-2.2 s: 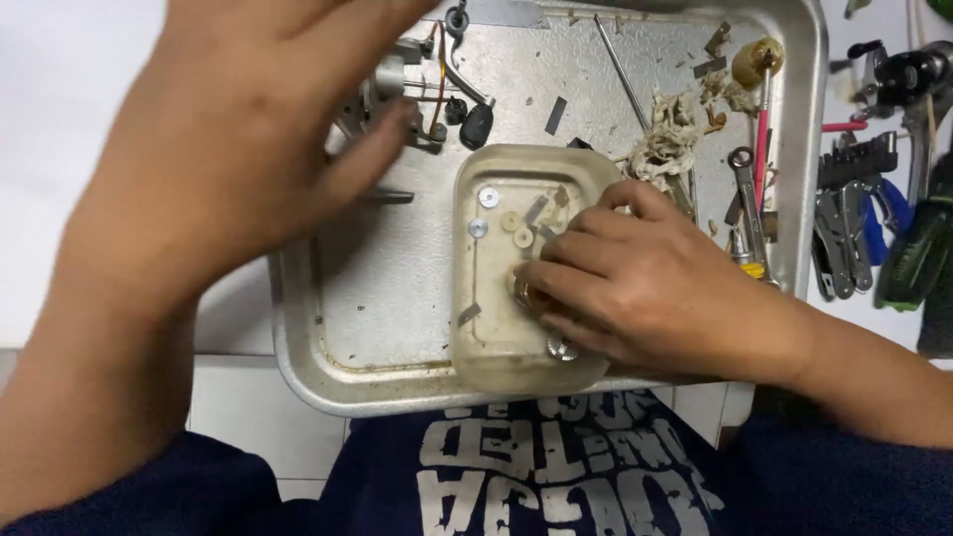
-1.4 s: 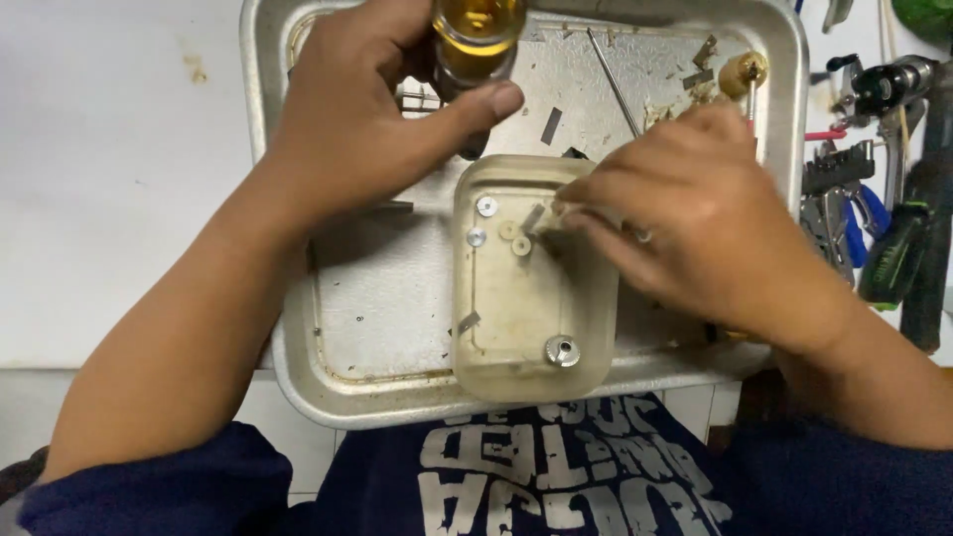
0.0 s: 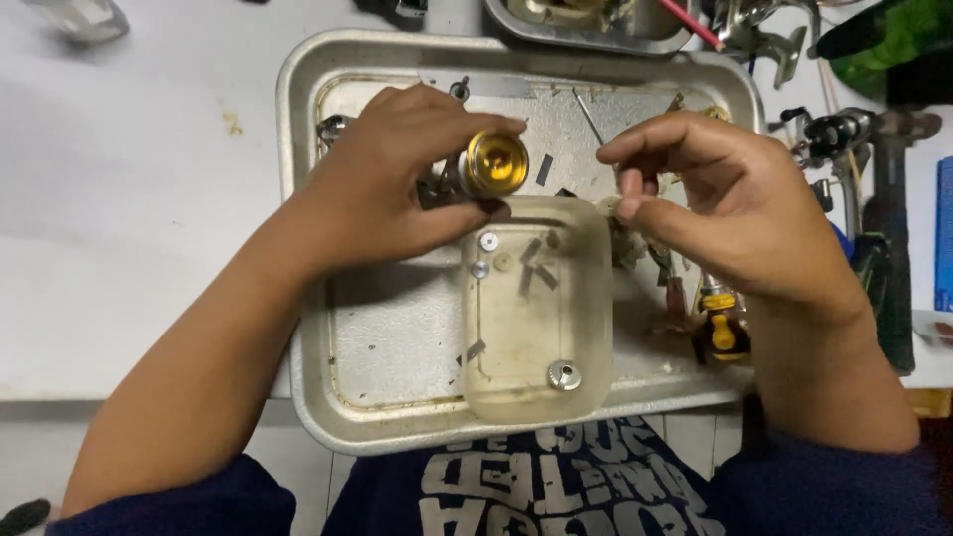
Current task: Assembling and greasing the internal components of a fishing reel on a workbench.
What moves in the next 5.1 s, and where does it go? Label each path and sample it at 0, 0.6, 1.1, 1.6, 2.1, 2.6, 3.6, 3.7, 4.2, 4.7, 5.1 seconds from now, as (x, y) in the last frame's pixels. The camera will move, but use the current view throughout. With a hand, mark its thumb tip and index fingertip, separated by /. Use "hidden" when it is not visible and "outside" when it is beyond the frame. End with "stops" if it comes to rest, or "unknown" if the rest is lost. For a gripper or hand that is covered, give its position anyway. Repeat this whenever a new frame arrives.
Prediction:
gold reel spool: (488, 165) (506, 208) (508, 213) (502, 215) (500, 216) (500, 221) (483, 143) (485, 146) (496, 163) stops
beige felt washer: (609, 207) (536, 204) (515, 213) (510, 214) hidden hidden (485, 145) (489, 149) (498, 166) stops
left hand: (496, 214)/(520, 132) (488, 246)/(516, 186) (488, 252)/(527, 183) (491, 252)/(517, 197) (487, 253)/(526, 186) (484, 250)/(528, 197) (494, 193)/(496, 111) (491, 195)/(500, 113) (490, 209)/(507, 126) (481, 208)/(505, 133) (475, 210)/(509, 133)
right hand: (612, 211)/(600, 159) (549, 200)/(545, 126) (557, 205)/(554, 164) (547, 228)/(517, 185) (532, 239)/(496, 198) (532, 244)/(500, 197) (485, 265)/(491, 268) (491, 269)/(494, 265) (574, 247)/(566, 237) (508, 261)/(520, 256) (496, 252)/(520, 257)

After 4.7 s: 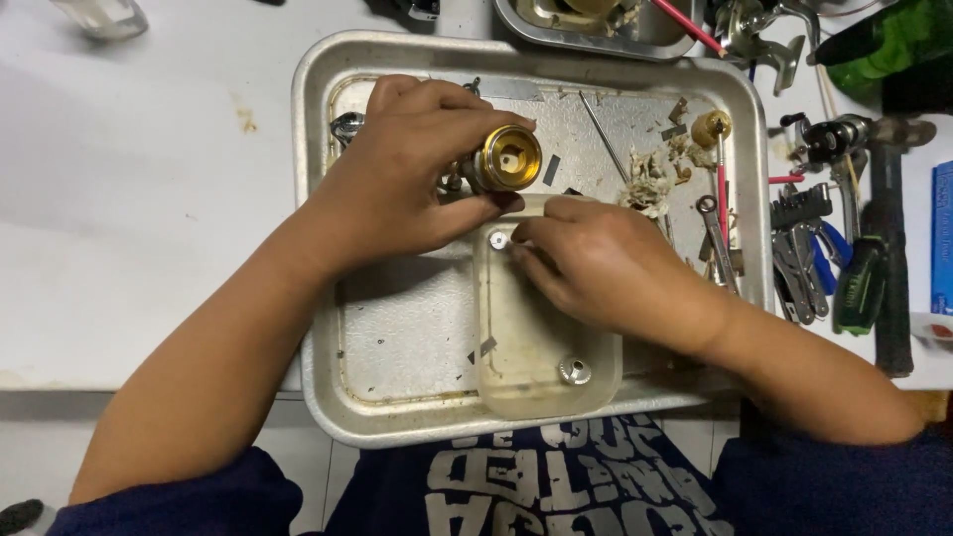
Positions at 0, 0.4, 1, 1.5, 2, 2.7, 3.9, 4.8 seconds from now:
gold reel spool: (506, 159) (511, 165) (517, 189) (513, 212) (515, 213) (507, 173) (511, 205) (511, 186)
beige felt washer: (509, 162) (514, 167) (520, 192) hidden hidden hidden hidden hidden
beige felt washer: (512, 259) (512, 259) (512, 259) hidden hidden hidden (520, 205) (514, 188)
silver metal washer: hidden hidden (567, 200) (525, 213) (519, 195) (512, 173) hidden hidden
silver metal washer: (499, 240) hidden hidden hidden hidden hidden hidden (565, 173)
left hand: (494, 203)/(520, 130) (489, 205)/(525, 130) (501, 222)/(540, 163) (501, 241)/(532, 198) (496, 242)/(540, 185) (490, 209)/(524, 144) (497, 232)/(535, 181) (505, 224)/(535, 162)
right hand: (519, 257)/(530, 253) (506, 249)/(530, 255) (584, 210)/(579, 199) (537, 219)/(531, 200) (558, 225)/(540, 207) (527, 260)/(516, 259) (541, 211)/(536, 203) (568, 186)/(555, 137)

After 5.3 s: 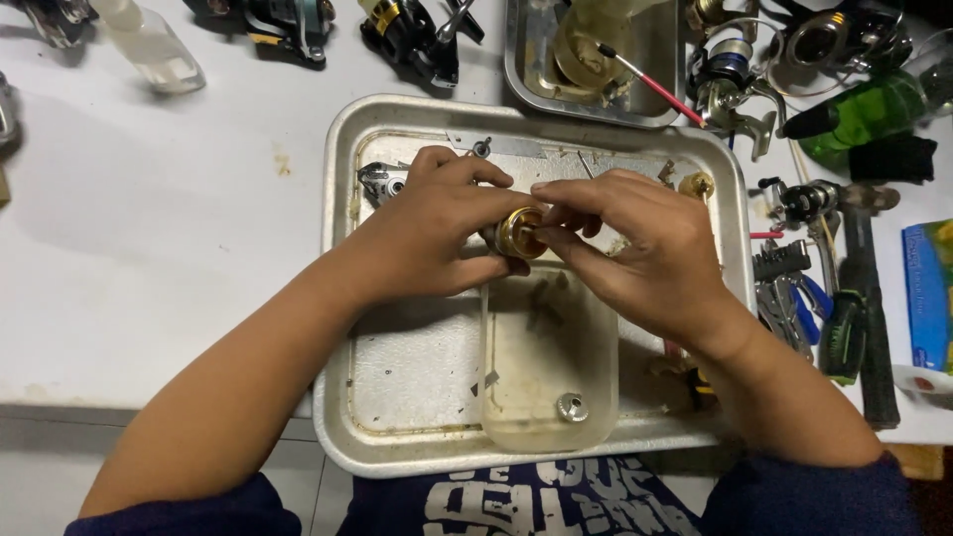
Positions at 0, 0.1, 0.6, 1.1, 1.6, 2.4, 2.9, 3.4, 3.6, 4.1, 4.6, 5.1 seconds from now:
gold reel spool: (518, 232) (517, 234) (516, 237) (515, 243) (518, 239) (519, 230) (498, 187) (497, 186) (501, 189) (504, 187) (610, 168) (601, 174)
silver metal washer: (530, 231) (527, 230) hidden hidden hidden (521, 232) (498, 186) (499, 186) (502, 189) (505, 187) (610, 168) (604, 174)
thin wire retaining clip: hidden hidden hidden hidden hidden hidden hidden hidden hidden hidden (682, 195) (666, 177)
left hand: (513, 271)/(542, 211) (516, 273)/(537, 215) (514, 273)/(530, 221) (509, 274)/(532, 220) (514, 278)/(537, 220) (516, 273)/(540, 209) (515, 235)/(524, 171) (511, 231)/(522, 165) (510, 235)/(526, 166) (515, 233)/(527, 161) (587, 199)/(647, 144) (603, 206)/(638, 153)
right hand: (538, 238)/(536, 197) (535, 236)/(528, 201) (539, 253)/(527, 208) (540, 250)/(528, 224) (539, 235)/(534, 223) (621, 207)/(615, 198) (595, 282)/(598, 275) (512, 275)/(519, 274) (503, 277)/(522, 274) (544, 274)/(545, 279) (677, 203)/(697, 216) (655, 190)/(671, 189)

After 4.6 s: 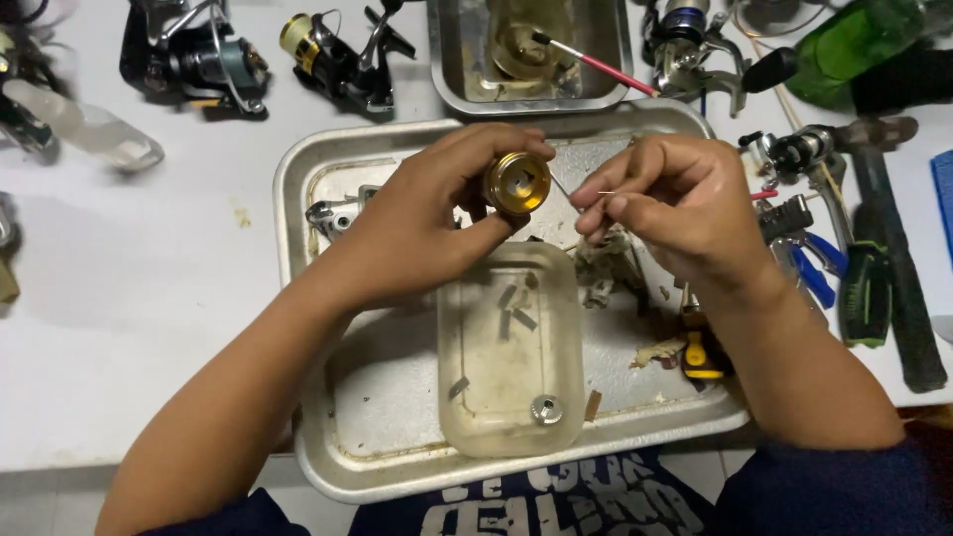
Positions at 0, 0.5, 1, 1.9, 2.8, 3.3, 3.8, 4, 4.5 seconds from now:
gold reel spool: (517, 183) (518, 187) (524, 225) (513, 224) stops
thin wire retaining clip: (608, 194) (587, 178) hidden hidden hidden hidden hidden hidden (550, 229)
left hand: (501, 218)/(549, 153) (525, 220)/(554, 158) (533, 257)/(561, 189) (520, 234)/(554, 208) (515, 239)/(551, 211) (518, 247)/(551, 213) (511, 243)/(554, 197) (521, 251)/(551, 172) (521, 249)/(552, 194)
right hand: (603, 203)/(626, 212) (578, 192)/(594, 190) (541, 236)/(551, 223) (530, 240)/(536, 234) (529, 248)/(549, 220) (533, 242)/(539, 230) (543, 234)/(560, 158) (539, 236)/(545, 155) (532, 239)/(536, 158)

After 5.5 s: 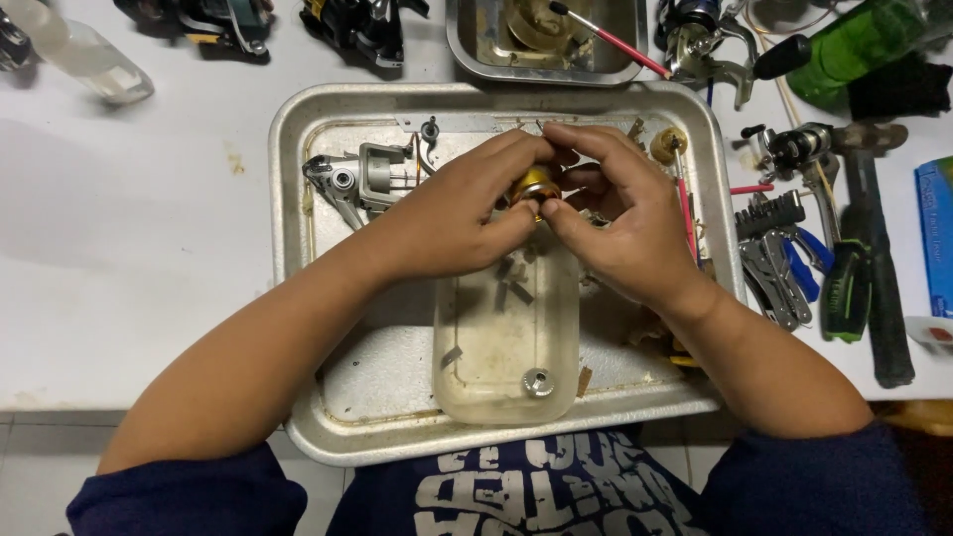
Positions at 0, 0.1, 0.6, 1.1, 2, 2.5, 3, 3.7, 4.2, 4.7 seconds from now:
left hand: (534, 207)/(564, 164) (534, 206)/(564, 168) (533, 201)/(564, 176) (533, 206)/(555, 180) (535, 224)/(561, 199) (529, 197)/(561, 193) (523, 200)/(561, 189) (526, 200)/(556, 193) (525, 180)/(565, 160) (534, 184)/(563, 166)
right hand: (548, 201)/(549, 127) (548, 200)/(550, 127) (547, 205)/(550, 129) (543, 205)/(550, 130) (541, 204)/(548, 145) (549, 194)/(546, 141) (553, 191)/(549, 139) (545, 197)/(545, 138) (551, 189)/(556, 163) (547, 193)/(546, 184)

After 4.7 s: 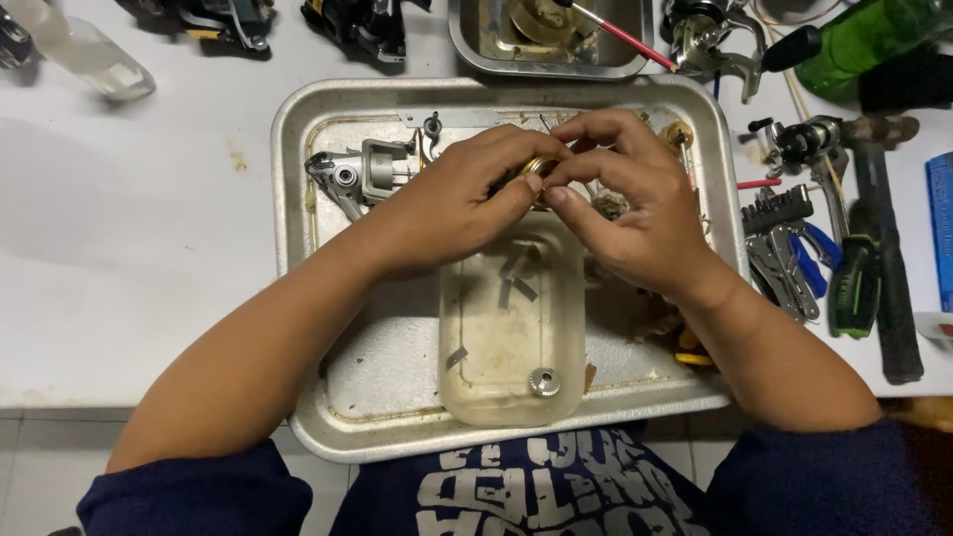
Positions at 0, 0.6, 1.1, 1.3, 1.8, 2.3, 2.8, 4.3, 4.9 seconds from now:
gold reel spool: (538, 176) (531, 168) (541, 177) (543, 179) (541, 173) (542, 165) (538, 155) (547, 159) (547, 162)
silver metal washer: hidden (530, 166) (539, 180) (543, 182) hidden hidden hidden hidden hidden
thin wire retaining clip: hidden (584, 163) (573, 160) (572, 165) (552, 160) hidden hidden hidden hidden
left hand: (538, 181)/(567, 162) (518, 148)/(564, 163) (527, 167)/(567, 162) (535, 169)/(568, 156) (537, 174)/(569, 142) (550, 184)/(567, 138) (548, 177)/(561, 133) stops
right hand: (551, 189)/(549, 180) (610, 152)/(612, 146) (576, 177)/(582, 173) (571, 181)/(589, 163) (560, 173)/(558, 162) (553, 181)/(554, 162) (559, 166)/(555, 158) (561, 175)/(566, 158) (558, 168)/(566, 157)

